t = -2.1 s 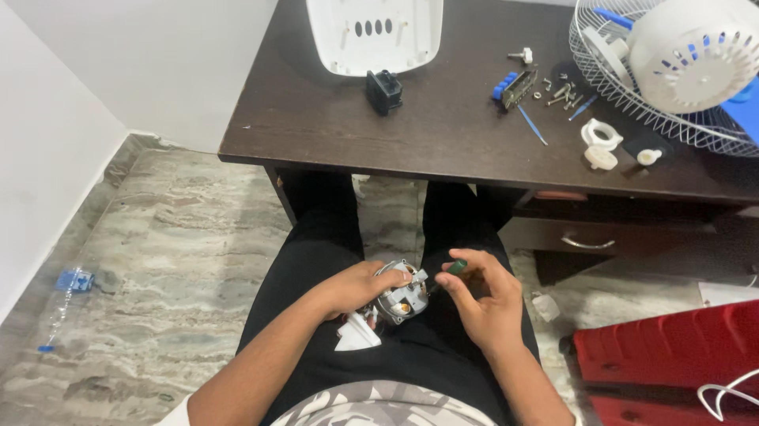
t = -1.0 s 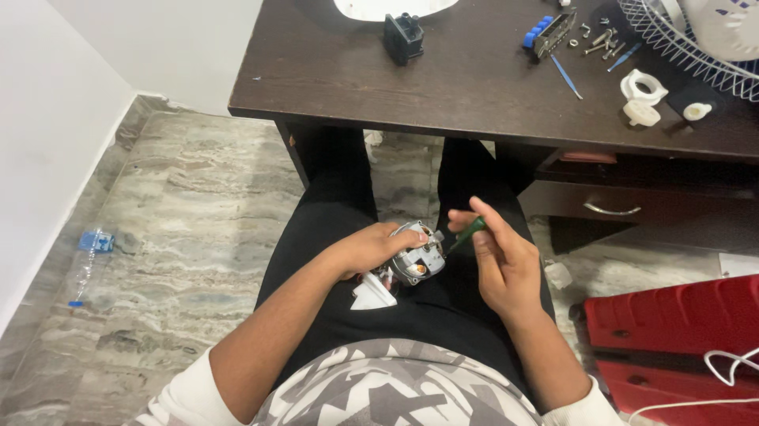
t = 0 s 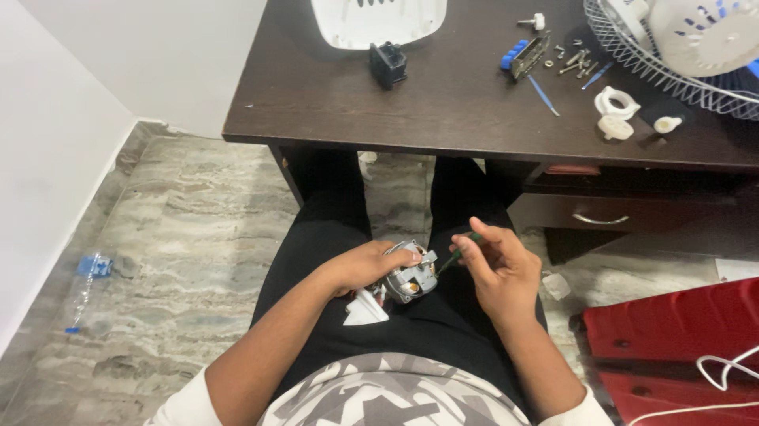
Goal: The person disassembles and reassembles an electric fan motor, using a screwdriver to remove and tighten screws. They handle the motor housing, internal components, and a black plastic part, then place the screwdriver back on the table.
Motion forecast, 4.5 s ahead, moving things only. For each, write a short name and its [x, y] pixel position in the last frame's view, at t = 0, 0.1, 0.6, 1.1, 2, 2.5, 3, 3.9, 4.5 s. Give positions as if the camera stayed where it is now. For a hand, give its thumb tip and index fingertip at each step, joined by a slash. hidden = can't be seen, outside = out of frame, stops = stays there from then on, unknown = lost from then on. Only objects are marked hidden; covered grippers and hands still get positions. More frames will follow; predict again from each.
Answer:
metal fan motor with white plastic neck: [406, 273] [407, 272] [408, 273] [411, 271] [411, 270] [406, 269] [379, 252] [368, 248] [347, 232]
green-handled screwdriver: [459, 252] [457, 252] [466, 252] [461, 252] [458, 253] [491, 247] [486, 147] [441, 114] [441, 114]
left hand: [418, 255]/[414, 265] [418, 255]/[414, 266] [420, 252]/[420, 265] [422, 250]/[418, 263] [423, 251]/[415, 266] [408, 246]/[414, 260] [367, 249]/[378, 223] [354, 233]/[375, 230] [319, 205]/[356, 213]
right hand: [462, 241]/[469, 223] [459, 243]/[468, 225] [468, 242]/[480, 229] [458, 254]/[462, 224] [450, 251]/[459, 226] [490, 242]/[513, 226] [480, 161]/[513, 165] [507, 99]/[517, 87] [582, 85]/[572, 78]

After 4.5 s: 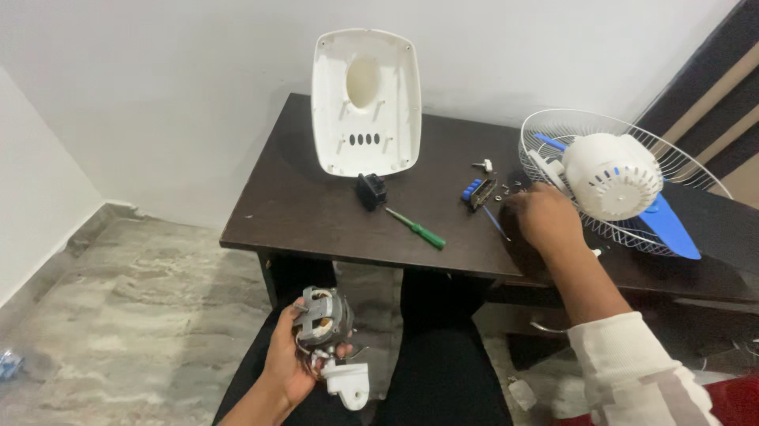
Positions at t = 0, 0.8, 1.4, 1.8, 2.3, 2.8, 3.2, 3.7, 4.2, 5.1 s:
metal fan motor with white plastic neck: [324, 324] [336, 322] [361, 342] [363, 342] [362, 341] [358, 342] [358, 341] [358, 344] [363, 337] [366, 344]
small metal screw: hidden hidden [375, 307] [366, 310] [363, 313] [357, 313] [357, 310] [352, 316] [359, 306] [371, 313]
left hand: [300, 297]/[333, 305] [325, 306]/[346, 305] [361, 334]/[352, 322] [371, 347]/[354, 326] [371, 340]/[358, 325] [368, 339]/[365, 326] [370, 338]/[365, 321] [369, 341]/[365, 326] [372, 342]/[357, 300] [386, 352]/[357, 302]
right hand: [519, 207]/[510, 201] [515, 190]/[519, 185] [381, 306]/[385, 291] [373, 316]/[375, 306] [370, 318]/[372, 311] [366, 317]/[368, 310] [366, 315]/[368, 311] [363, 320]/[360, 312] [369, 314]/[367, 304] [380, 321]/[377, 317]

